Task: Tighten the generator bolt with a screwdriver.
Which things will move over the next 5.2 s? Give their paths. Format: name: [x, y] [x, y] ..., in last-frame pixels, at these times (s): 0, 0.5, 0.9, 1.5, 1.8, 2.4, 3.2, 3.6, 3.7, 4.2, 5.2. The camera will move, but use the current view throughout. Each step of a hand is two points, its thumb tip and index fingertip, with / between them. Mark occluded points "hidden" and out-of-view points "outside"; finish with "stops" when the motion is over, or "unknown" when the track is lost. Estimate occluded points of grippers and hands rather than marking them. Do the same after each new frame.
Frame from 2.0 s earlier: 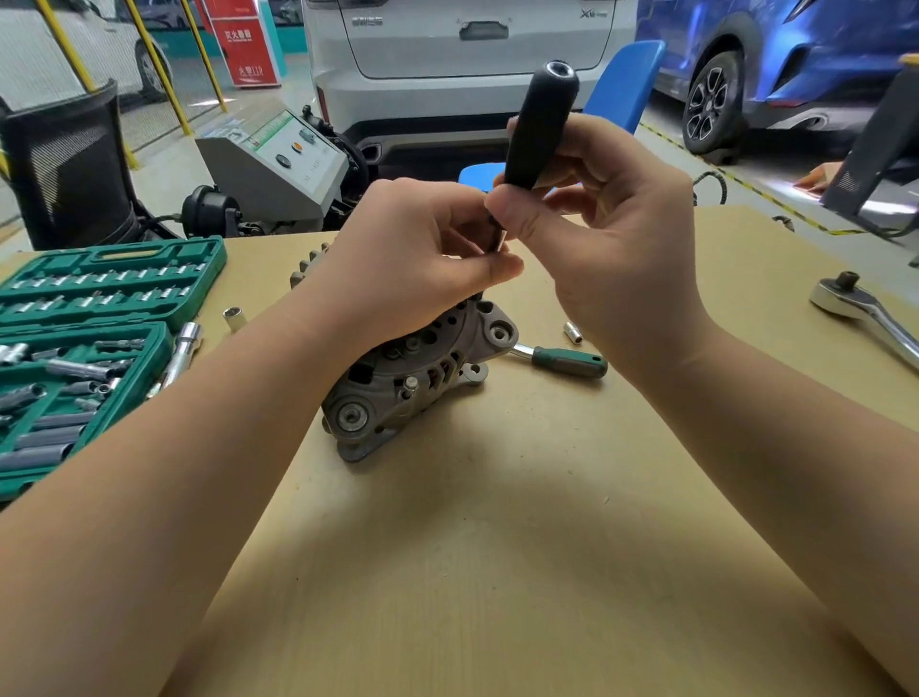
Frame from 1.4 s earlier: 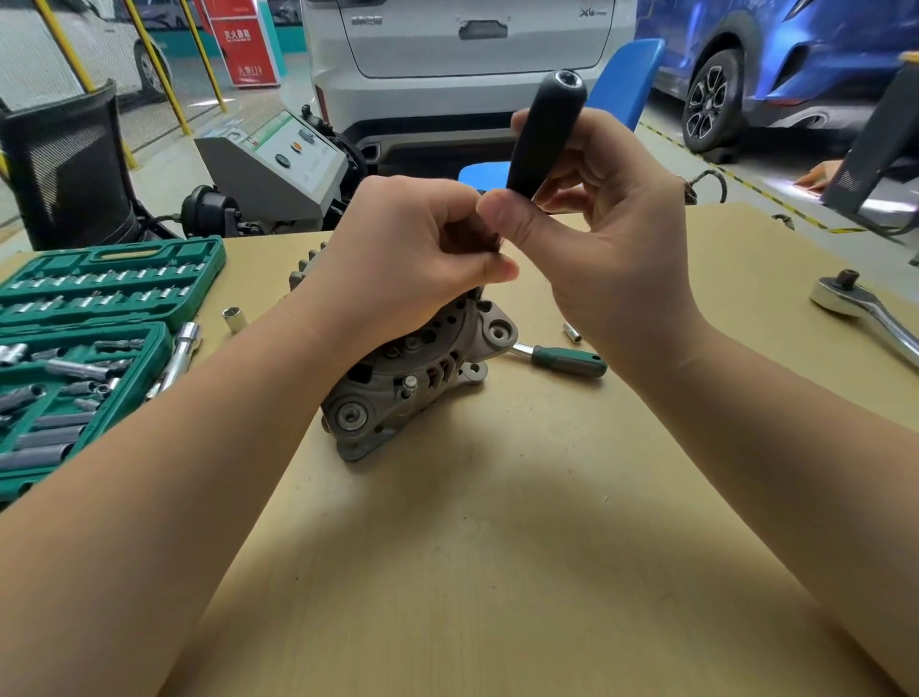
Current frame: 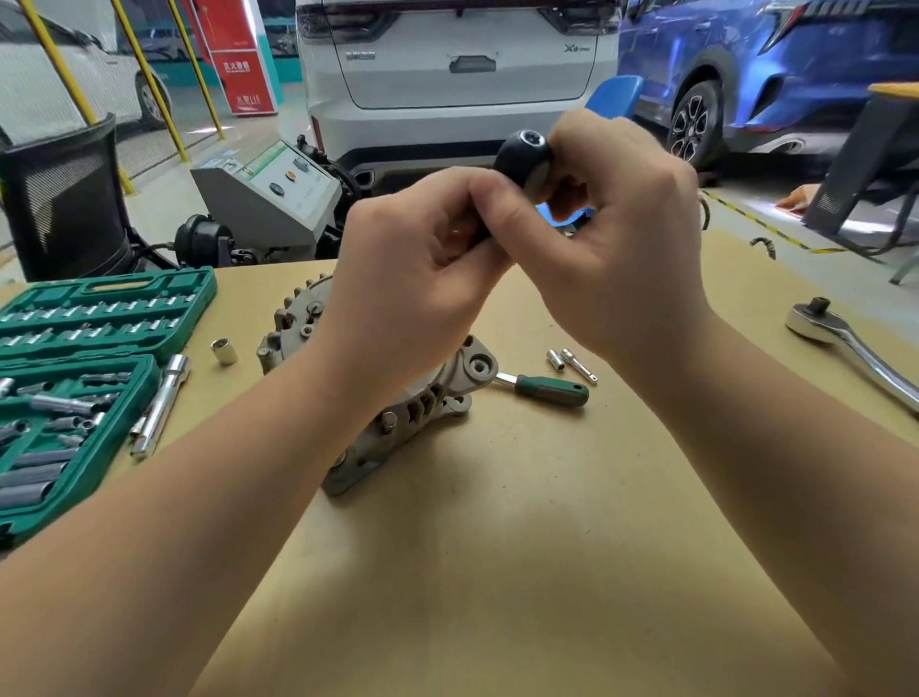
black-handled socket screwdriver: [514, 180] [499, 228] [490, 232] [486, 228] [494, 232] [509, 226] [444, 283] [430, 296] [428, 312] [406, 315] [323, 333]
left hand: [496, 240]/[502, 233] [486, 274]/[489, 195] [482, 334]/[465, 288] [482, 319]/[450, 303] [421, 282]/[422, 271] [383, 263]/[402, 257] [382, 268]/[401, 275] [384, 268]/[402, 276] [382, 270]/[401, 273] [395, 277]/[399, 281] [374, 277]/[366, 294]
right hand: [498, 173]/[543, 204] [478, 204]/[512, 201] [462, 206]/[514, 208] [452, 190]/[513, 209] [471, 199]/[471, 147] [501, 201]/[515, 181] [436, 253]/[433, 159] [419, 269]/[397, 172] [430, 274]/[402, 217] [387, 129]/[387, 276] [282, 238]/[281, 259]

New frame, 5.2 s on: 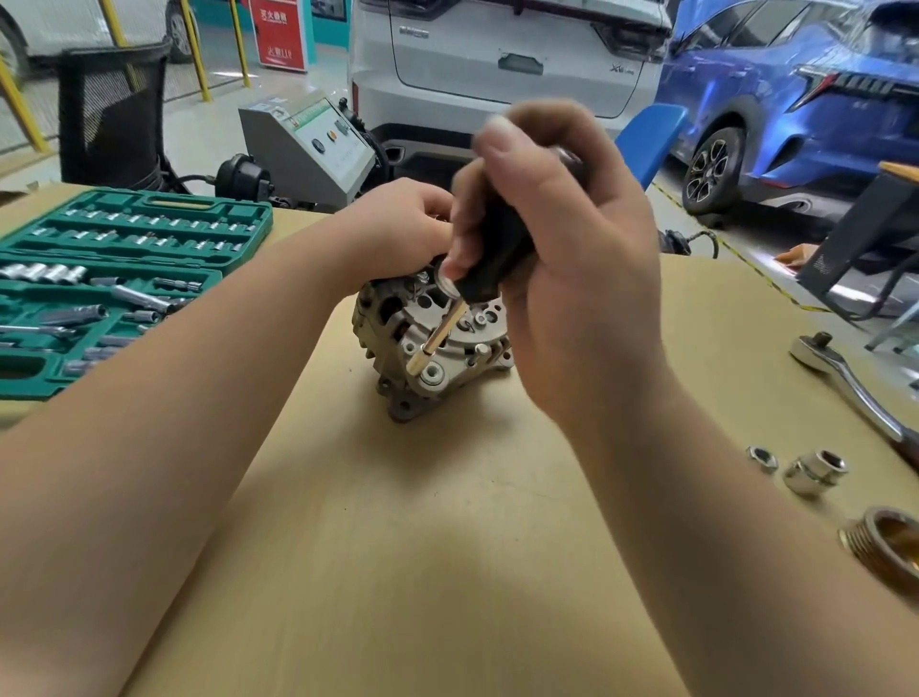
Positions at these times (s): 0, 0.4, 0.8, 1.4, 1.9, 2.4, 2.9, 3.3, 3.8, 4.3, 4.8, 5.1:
black-handled socket screwdriver: [495, 247] [548, 274] [610, 350] [493, 409] [442, 374] [452, 372] [487, 403] [482, 415] [478, 385] [481, 92] [455, 86] [441, 86]
grey metal generator: [438, 323] [438, 323] [443, 317] [374, 313] [348, 299] [356, 296] [363, 283] [362, 294] [354, 302] [365, 305] [370, 301] [379, 303]
long silver bolt: [478, 354] [478, 354] [478, 354] [478, 354] [478, 354] [478, 354] [478, 354] [478, 354] [478, 354] [478, 354] [423, 235] [438, 246]
left hand: [453, 235]/[450, 247] [480, 236]/[479, 233] [434, 235]/[457, 235] [301, 252]/[340, 243] [279, 236]/[328, 232] [321, 188]/[338, 224] [426, 213]/[387, 241] [425, 229]/[419, 236] [419, 230]/[423, 242] [395, 182]/[407, 188] [406, 237]/[413, 226] [429, 239]/[424, 240]
right hand: [482, 164]/[489, 178] [486, 256]/[523, 293] [530, 298]/[561, 306] [435, 426]/[423, 334] [386, 363]/[412, 307] [399, 365]/[406, 377] [421, 315]/[423, 359] [397, 333]/[423, 382] [404, 384]/[439, 406] outside/[481, 25] outside/[458, 6] [446, 2]/[427, 20]

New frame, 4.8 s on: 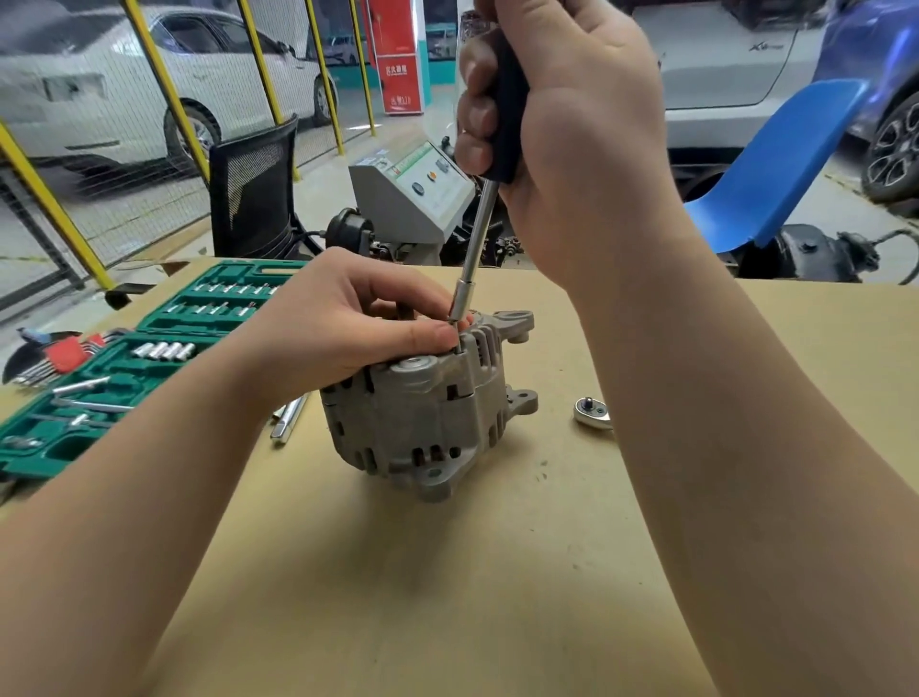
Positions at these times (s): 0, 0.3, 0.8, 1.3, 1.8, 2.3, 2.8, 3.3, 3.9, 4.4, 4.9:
black-handled socket screwdriver: [501, 151] [487, 151] [489, 164] [439, 178] [496, 171] [519, 171] [525, 179] [519, 184] [524, 186] stops
grey metal generator: [419, 395] [430, 397] [443, 402] stops
long silver bolt: [462, 339] [485, 345] [484, 348] [488, 347] [502, 353] stops
left hand: [449, 333]/[463, 314] [480, 332]/[480, 325] [491, 316]/[487, 320] [499, 318]/[500, 321] [551, 320]/[530, 314] [541, 322]/[536, 323] [535, 315]/[543, 297] [530, 296]/[536, 282] [540, 279]/[538, 243] [542, 287]/[533, 244] [556, 291]/[539, 254]
right hand: [498, 13]/[493, 57] [485, 52]/[462, 79] [466, 160]/[479, 127] [474, 156]/[463, 126] [488, 177]/[489, 167] [521, 180]/[507, 153] [531, 184]/[520, 139] [526, 186]/[514, 152] [513, 187]/[511, 170] [519, 177]/[520, 165] [517, 182]/[519, 169]

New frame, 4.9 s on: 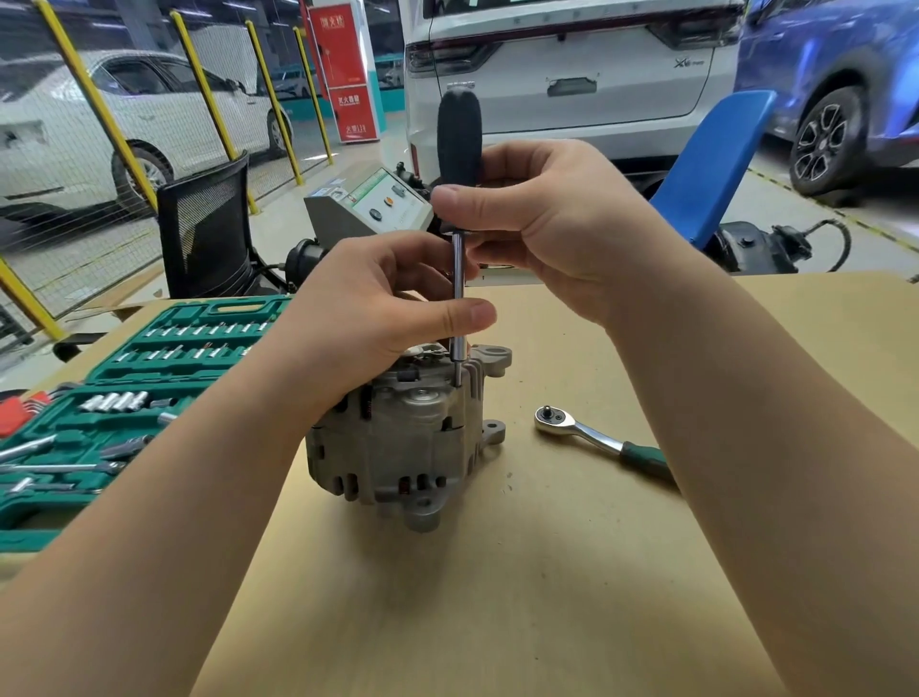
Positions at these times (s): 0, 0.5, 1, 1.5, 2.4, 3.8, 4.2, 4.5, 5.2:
black-handled socket screwdriver: [458, 218] [448, 214] [456, 217] [451, 220] [457, 217] [460, 216] [467, 217] [467, 217] [477, 222]
left hand: [491, 310]/[476, 275] [483, 313]/[480, 278] [484, 316]/[479, 274] [483, 310]/[476, 278] [466, 315]/[471, 291] [485, 267]/[473, 250] [466, 237]/[467, 232] [486, 210]/[466, 219] [483, 198]/[496, 211]
right hand: [448, 210]/[452, 197] [447, 217]/[446, 197] [441, 213]/[452, 197] [446, 219]/[445, 192] [462, 196]/[443, 178] [430, 146]/[471, 158] [476, 122]/[459, 147] [442, 124]/[472, 144] [440, 123]/[482, 156]

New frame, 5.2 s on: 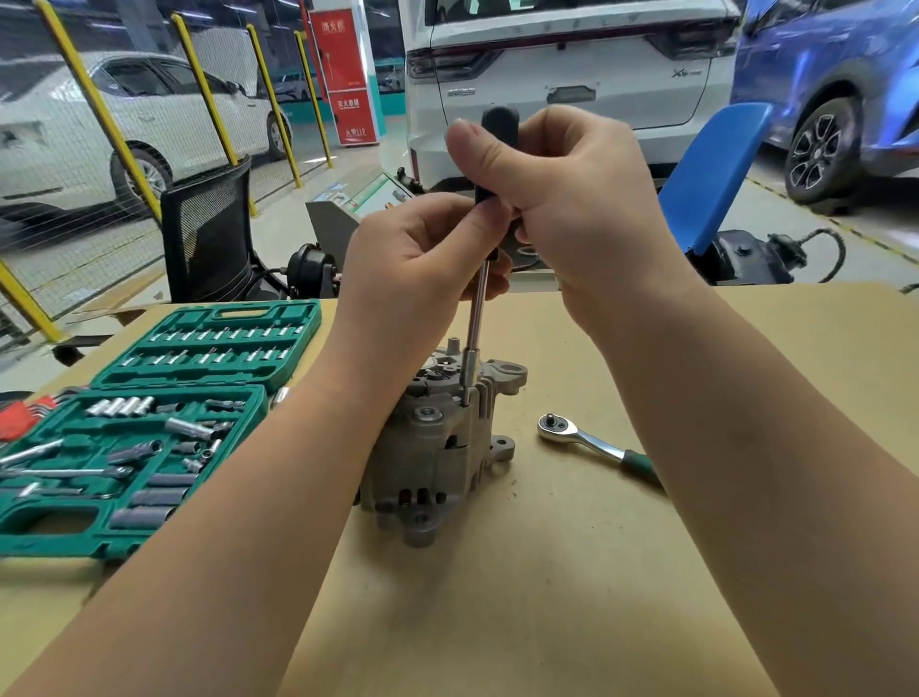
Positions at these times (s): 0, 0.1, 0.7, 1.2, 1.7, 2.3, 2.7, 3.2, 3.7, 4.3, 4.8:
long silver bolt: [467, 397] [468, 398] [463, 396] [464, 398] [463, 400] [463, 401] [458, 408] [455, 412] stops
left hand: [493, 214]/[505, 227] [505, 226]/[489, 231] [503, 228]/[492, 240] [490, 220]/[511, 241] [491, 225]/[518, 237] [494, 223]/[513, 243] [498, 232]/[492, 250] [494, 231]/[500, 253] [475, 224]/[516, 249] [490, 222]/[511, 236] [477, 213]/[496, 250]
right hand: [453, 143]/[492, 174] [437, 144]/[494, 179] [452, 151]/[489, 166] [470, 149]/[470, 173] [480, 143]/[462, 177] [489, 139]/[453, 181] [446, 141]/[483, 197] [451, 135]/[515, 216] [459, 150]/[521, 213] [456, 134]/[513, 202] [458, 129]/[512, 203]

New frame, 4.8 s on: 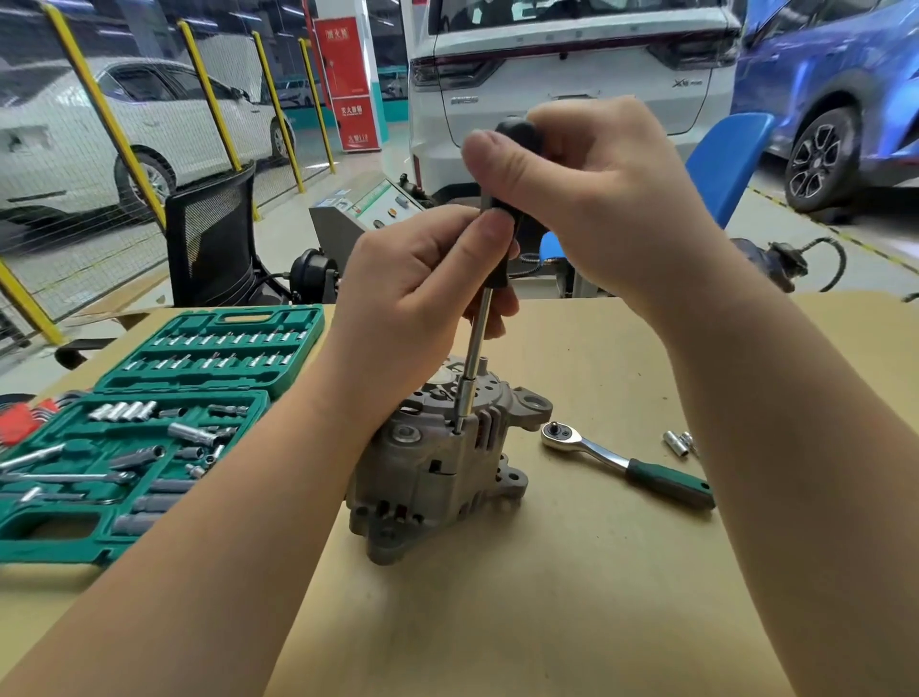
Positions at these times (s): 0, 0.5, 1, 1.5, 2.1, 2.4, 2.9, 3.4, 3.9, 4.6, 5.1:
long silver bolt: [458, 424] [458, 425] [458, 426] [457, 429] [454, 430] [447, 432] [440, 443] stops
left hand: [485, 222]/[503, 258] [494, 237]/[511, 266] [497, 242]/[503, 268] [498, 239]/[491, 277] [496, 246]/[508, 267] [504, 249]/[525, 267] [489, 239]/[528, 268] [485, 232]/[491, 280] [487, 243]/[484, 284] [506, 257]/[481, 233] [510, 241]/[522, 228]
right hand: [469, 140]/[521, 212] [475, 141]/[514, 209] [466, 131]/[504, 210] [448, 113]/[530, 212] [441, 139]/[515, 218] [459, 166]/[552, 230] [455, 144]/[541, 217] [463, 168]/[501, 217] [457, 156]/[505, 216] [457, 153]/[477, 113] [472, 147]/[483, 165]

